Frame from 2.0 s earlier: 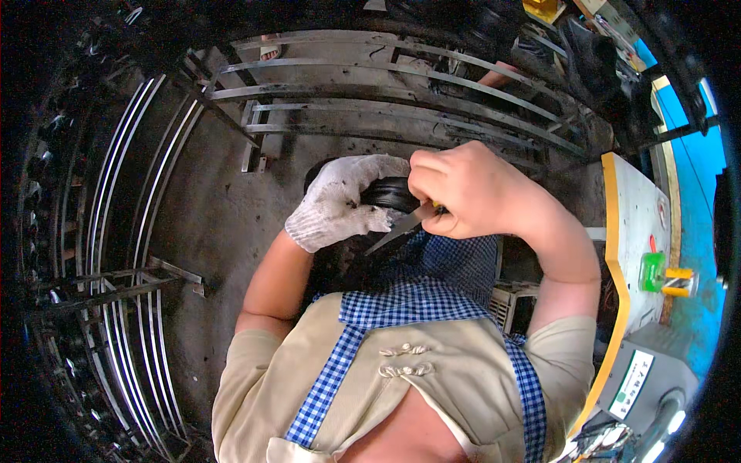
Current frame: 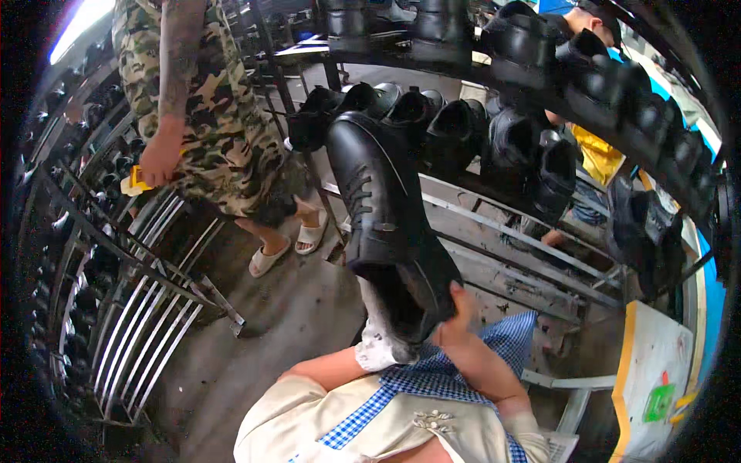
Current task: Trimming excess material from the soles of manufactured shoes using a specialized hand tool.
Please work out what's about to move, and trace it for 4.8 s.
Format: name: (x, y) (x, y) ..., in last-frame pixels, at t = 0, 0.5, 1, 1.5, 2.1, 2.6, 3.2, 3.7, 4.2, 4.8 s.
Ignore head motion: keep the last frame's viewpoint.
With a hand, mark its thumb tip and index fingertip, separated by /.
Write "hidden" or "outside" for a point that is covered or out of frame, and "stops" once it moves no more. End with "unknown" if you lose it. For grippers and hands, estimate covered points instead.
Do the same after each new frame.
black leather shoe: (388, 214) (354, 175) (305, 70) (318, 41) (316, 28) hidden hidden hidden hidden hidden
black leather shoe: hidden hidden hidden hidden hidden (672, 250) (672, 250) (669, 241) (678, 287) (519, 354)
trimming knife with yellow grip: hidden hidden (402, 244) (426, 265) (436, 289) (538, 313) (657, 279) (670, 264) (693, 300) (613, 317)
left hand: (397, 281)/(422, 260) (382, 248)/(349, 208) (261, 73)/(264, 66) (352, 90)/(329, 51) (301, 31)/(273, 18) (338, 124)/(331, 95) (419, 304)/(427, 295) (419, 314)/(426, 305) (435, 319)/(441, 310) (494, 360)/(504, 335)
right hand: (414, 311)/(435, 279) (384, 267)/(399, 226) (383, 247)/(398, 207) (410, 268)/(419, 245) (423, 290)/(429, 276) (535, 304)/(523, 303) (642, 270)/(665, 275) (669, 264)/(682, 253) (688, 287)/(692, 303) (510, 344)/(527, 345)

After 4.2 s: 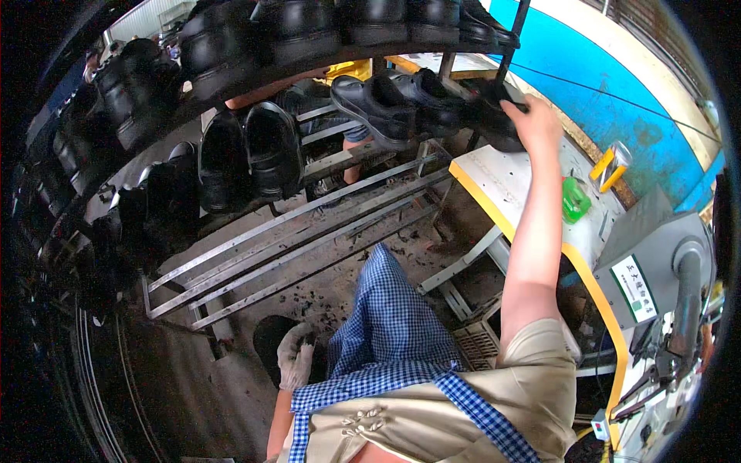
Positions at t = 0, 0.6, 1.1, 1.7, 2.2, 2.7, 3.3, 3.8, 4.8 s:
black leather shoe: (492, 112) (363, 340) (301, 321) (282, 332) (294, 327) (280, 327) (278, 328) (267, 320) (252, 327)
trimming knife with yellow grip: (521, 106) (442, 200) (352, 295) (351, 335) (368, 268) (345, 352) (347, 288) (314, 294) (288, 307)
left hand: (307, 341)/(304, 328) (367, 341)/(353, 315) (317, 335)/(313, 314) (316, 344)/(308, 318) (323, 341)/(317, 318) (325, 339)/(319, 317) (311, 342)/(307, 322) (287, 327)/(282, 305) (291, 328)/(285, 313)
right hand: (505, 103)/(523, 109) (361, 321)/(378, 306) (332, 324)/(322, 276) (331, 323)/(315, 319) (343, 290)/(337, 287) (346, 318)/(329, 311) (328, 306)/(321, 285) (322, 307)/(308, 287) (314, 331)/(294, 316)

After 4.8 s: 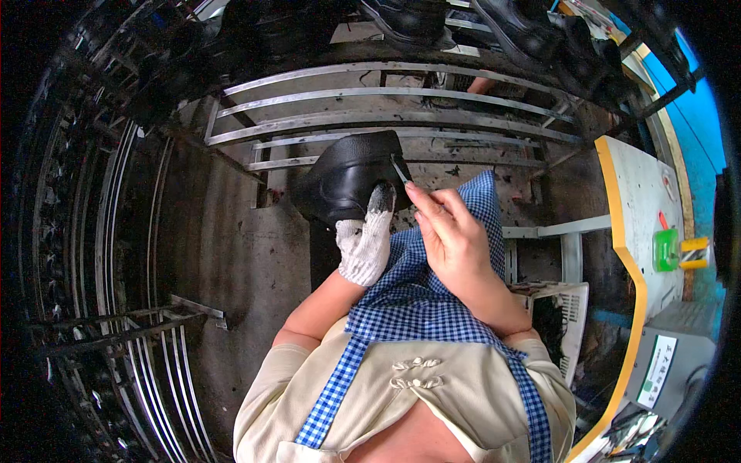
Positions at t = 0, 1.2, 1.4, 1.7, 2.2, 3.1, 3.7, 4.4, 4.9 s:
black leather shoe: (351, 179) (378, 183) (388, 186) (399, 174) (380, 218) (407, 248) (399, 244) (395, 234) (394, 232)
trimming knife with yellow grip: (404, 176) (444, 175) (451, 172) (455, 180) (465, 202) (428, 245) (538, 226) hidden hidden
flat metal sharpening file: hidden hidden hidden hidden hidden hidden hidden (676, 272) (658, 211)
left hand: (385, 202)/(384, 182) (434, 266)/(426, 250) (427, 276)/(424, 254) (321, 169)/(286, 141) (384, 213)/(372, 154) (423, 244)/(424, 196) (411, 224)/(407, 181) (393, 189)/(386, 158) (401, 195)/(393, 159)
right hand: (417, 217)/(409, 189) (443, 238)/(438, 179) (454, 218)/(440, 189) (471, 219)/(443, 200) (451, 206)/(447, 190) (450, 235)/(455, 223) (513, 212)/(529, 225) (677, 264)/(678, 267) (665, 244)/(661, 233)

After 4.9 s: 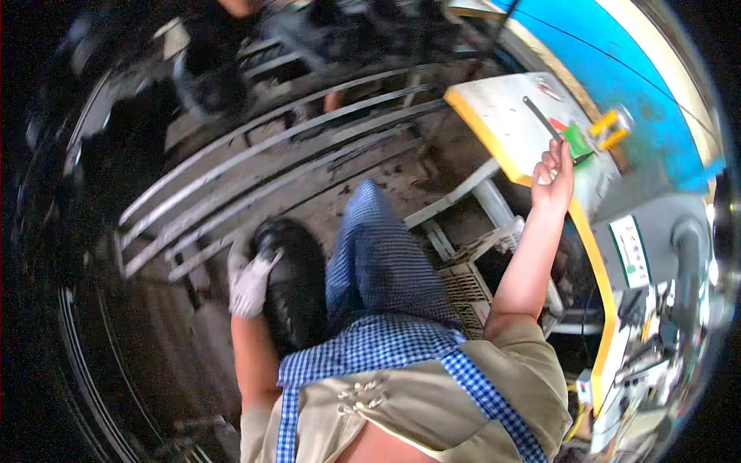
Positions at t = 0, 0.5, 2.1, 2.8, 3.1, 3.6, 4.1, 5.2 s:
black leather shoe: (292, 281) (288, 284) (293, 286) (280, 293) (278, 297) (279, 296) (273, 294) (272, 294)
trimming knife with yellow grip: hidden (371, 164) hidden (290, 249) (288, 259) (287, 254) (275, 250) (266, 251)
flat metal sharpening file: (544, 122) (311, 206) (600, 157) hidden hidden hidden hidden hidden
left hand: (279, 249)/(262, 219) (282, 251)/(267, 223) (273, 252)/(259, 225) (272, 272)/(248, 242) (273, 276)/(245, 245) (275, 274)/(247, 245) (264, 269)/(238, 246) (262, 270)/(235, 252)
right hand: (568, 146)/(559, 138) (350, 178)/(335, 182) (604, 171)/(606, 168) (322, 257)/(299, 242) (324, 265)/(300, 255) (324, 263)/(298, 253) (306, 260)/(282, 248) (286, 264)/(268, 249)

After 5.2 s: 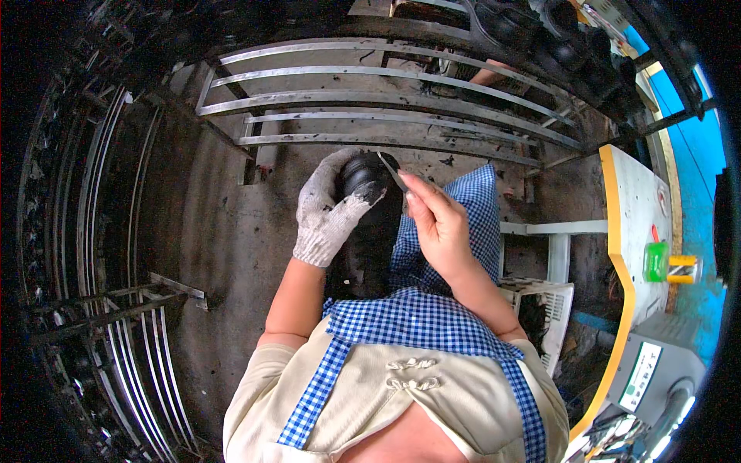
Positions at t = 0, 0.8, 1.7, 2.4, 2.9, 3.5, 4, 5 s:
trimming knife with yellow grip: (396, 176) (404, 185) (408, 173) (410, 177) (407, 175) (416, 179) (416, 179) (399, 170)
right hand: (406, 200)/(402, 175) (432, 213)/(420, 191) (437, 205)/(424, 182) (438, 205)/(427, 184) (436, 203)/(424, 185) (447, 201)/(437, 183) (446, 202)/(436, 186) (422, 190)/(415, 176)

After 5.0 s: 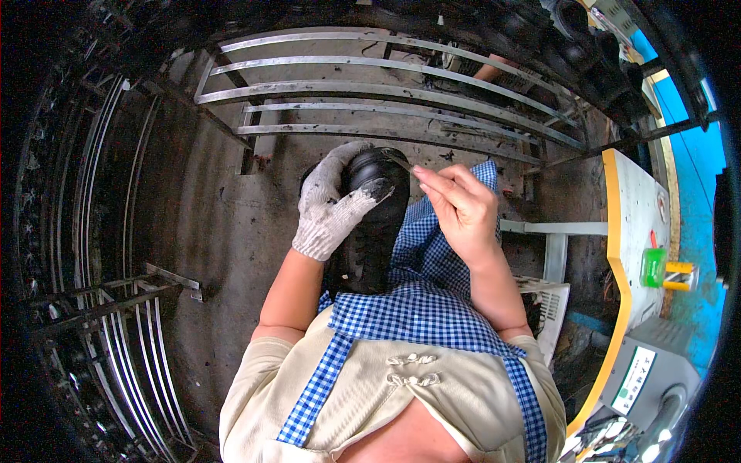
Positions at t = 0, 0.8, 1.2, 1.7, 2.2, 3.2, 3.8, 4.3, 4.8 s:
black leather shoe: hidden (369, 217) (367, 218) (332, 194) (386, 191) (455, 175) (431, 181) (436, 177) (587, 174)
trimming knife with yellow grip: (403, 164) (395, 162) (421, 150) (463, 211) (474, 205) (498, 190) (471, 201) (487, 198) hidden
right hand: (426, 186)/(420, 172) (407, 186)/(407, 168) (434, 171)/(434, 151) (438, 217)/(456, 170) (431, 266)/(463, 202) (446, 205)/(500, 156) (466, 211)/(472, 186) (455, 214)/(486, 160) (576, 253)/(611, 239)

